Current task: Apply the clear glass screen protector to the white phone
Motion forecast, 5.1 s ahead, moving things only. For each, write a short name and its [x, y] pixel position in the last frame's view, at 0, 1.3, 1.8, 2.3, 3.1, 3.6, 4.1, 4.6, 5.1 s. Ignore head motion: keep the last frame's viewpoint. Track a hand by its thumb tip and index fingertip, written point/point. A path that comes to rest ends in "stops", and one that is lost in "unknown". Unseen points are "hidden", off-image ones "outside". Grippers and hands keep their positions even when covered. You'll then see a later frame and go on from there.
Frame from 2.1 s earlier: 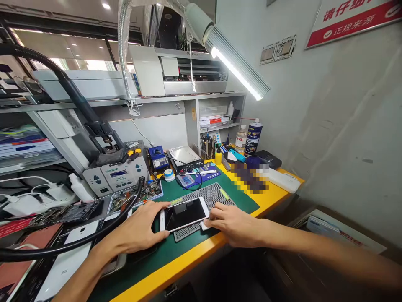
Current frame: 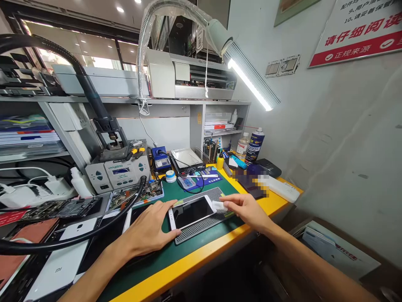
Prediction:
small white cleaning wipe: [218, 206] [195, 216] [159, 250] [213, 217] [194, 240] [218, 204] [214, 210] [206, 196] [198, 198]
left hand: [178, 229]/[177, 202] [165, 228]/[176, 203] [161, 216]/[174, 201] [167, 215]/[175, 202] [194, 244]/[184, 251] [184, 222]/[179, 228] [182, 217]/[177, 225] [177, 208]/[172, 216] [173, 204]/[169, 213]
right hand: [223, 204]/[217, 202] [206, 231]/[191, 219] [173, 251]/[159, 248] [218, 213]/[213, 210] [196, 238]/[180, 239] [223, 210]/[215, 203] [217, 219]/[212, 210] [209, 202]/[204, 198] [202, 203]/[196, 198]

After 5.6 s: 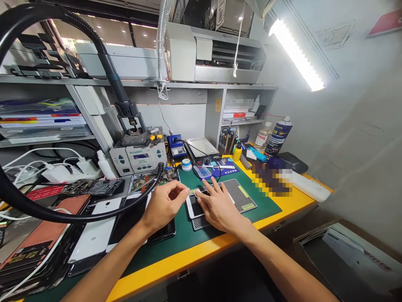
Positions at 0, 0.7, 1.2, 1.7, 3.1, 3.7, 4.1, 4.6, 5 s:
small white cleaning wipe: [197, 193] [190, 202] [204, 224] [235, 189] [217, 189] [190, 194] [188, 200] [193, 210] [206, 207]
right hand: [201, 200]/[195, 193] [197, 210]/[187, 204] [212, 224]/[201, 222] [240, 186]/[232, 187] [221, 195]/[214, 194] [195, 201]/[190, 203] [198, 209]/[191, 213] [201, 223]/[191, 220] [215, 219]/[205, 216]

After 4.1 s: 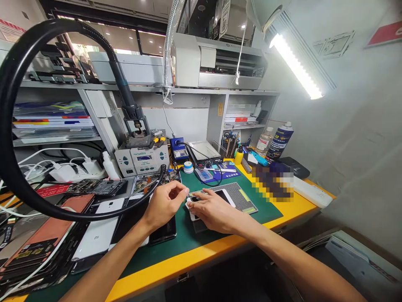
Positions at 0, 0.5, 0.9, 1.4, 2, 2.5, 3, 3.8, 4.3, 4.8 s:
small white cleaning wipe: [189, 202] [194, 212] [207, 210] [229, 204] [233, 201] [231, 196] [226, 187] [230, 184] stops
left hand: [190, 190]/[188, 196] [191, 190]/[186, 197] [191, 191]/[186, 197] [192, 192]/[187, 199] [192, 192]/[188, 199] [194, 192]/[188, 200] [193, 191]/[187, 199] [190, 188]/[182, 190] [182, 184]/[177, 186] [176, 183]/[174, 184]
right hand: [199, 212]/[192, 215] [202, 225]/[192, 222] [216, 222]/[206, 219] [236, 214]/[229, 214] [239, 212]/[230, 209] [235, 205]/[227, 201] [228, 190]/[226, 194] [231, 177]/[231, 181] [233, 175]/[232, 178] [233, 165]/[234, 166]

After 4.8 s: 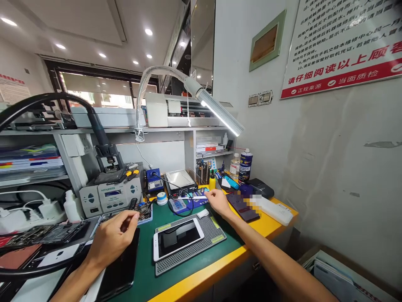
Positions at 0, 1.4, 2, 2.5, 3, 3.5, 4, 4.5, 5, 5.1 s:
clear screen protector with thin black border: hidden [188, 162] [156, 177] [140, 203] [196, 167] [191, 173] hidden hidden hidden hidden
left hand: [137, 216]/[138, 217] [138, 217]/[139, 221] [141, 214]/[144, 212] [144, 213]/[145, 213] [138, 210]/[140, 212] [136, 209]/[137, 211] [138, 210]/[139, 213] stops
right hand: [204, 190]/[206, 191] [197, 164]/[198, 168] [177, 182]/[179, 186] [162, 210]/[167, 214] [199, 170]/[201, 175] [198, 177]/[200, 176] [197, 180]/[201, 178] stops

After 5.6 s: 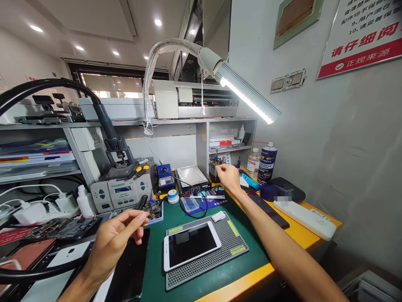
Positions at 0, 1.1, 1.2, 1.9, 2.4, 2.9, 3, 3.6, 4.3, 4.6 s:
left hand: [146, 216]/[147, 219] [157, 217]/[152, 224] [157, 217]/[152, 225] [154, 217]/[151, 222] [147, 210]/[145, 215] [106, 207]/[105, 208] [106, 209]/[104, 209] [100, 219]/[93, 215] [105, 226]/[97, 223] [106, 229]/[98, 225]
right hand: [214, 166]/[216, 169] [196, 196]/[198, 201] [196, 197]/[198, 201] [195, 199]/[197, 203] [193, 195]/[200, 201] [190, 193]/[197, 201] stops

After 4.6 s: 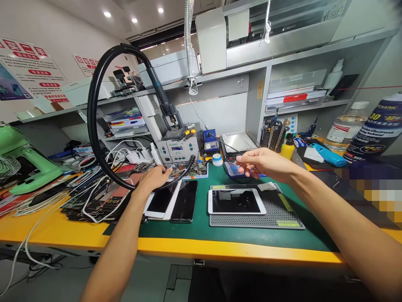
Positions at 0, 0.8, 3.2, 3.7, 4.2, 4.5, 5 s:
dark blue spray can with red straw: [378, 128] [378, 128] [380, 130] outside hidden outside outside
right hand: [234, 160]/[242, 168] [237, 158]/[240, 166] [384, 107]/outside outside unknown

